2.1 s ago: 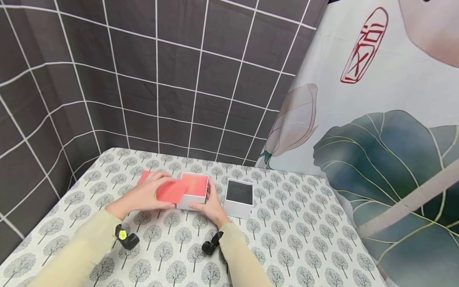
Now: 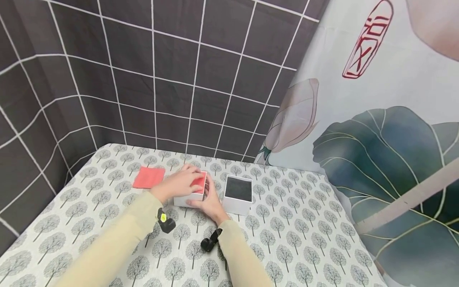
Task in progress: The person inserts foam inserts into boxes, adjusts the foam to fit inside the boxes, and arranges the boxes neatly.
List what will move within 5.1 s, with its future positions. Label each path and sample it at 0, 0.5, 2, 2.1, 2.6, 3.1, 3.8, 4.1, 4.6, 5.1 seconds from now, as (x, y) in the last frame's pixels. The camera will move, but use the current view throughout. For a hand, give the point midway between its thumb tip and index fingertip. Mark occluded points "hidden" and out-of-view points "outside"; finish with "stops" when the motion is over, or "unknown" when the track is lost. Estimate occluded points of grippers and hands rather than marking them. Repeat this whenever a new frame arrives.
left hand: (206, 182) (204, 183) (176, 172) (173, 171) (160, 171) (155, 178) (155, 182) (154, 184) (157, 181) (161, 175)

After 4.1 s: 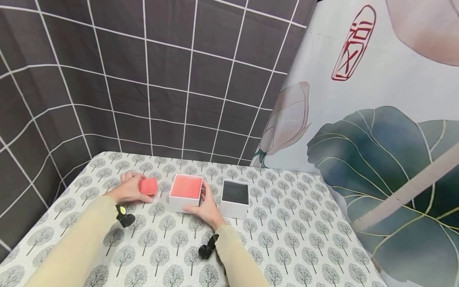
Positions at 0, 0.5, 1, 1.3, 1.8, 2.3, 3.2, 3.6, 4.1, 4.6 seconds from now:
red square foam insert: (148, 187) (148, 184) (153, 179) (157, 176) (171, 177) (185, 184) stops
left hand: (150, 190) (153, 187) (157, 181) (163, 178) (177, 180) (190, 187) (196, 187) (199, 185) (201, 186) (183, 180)

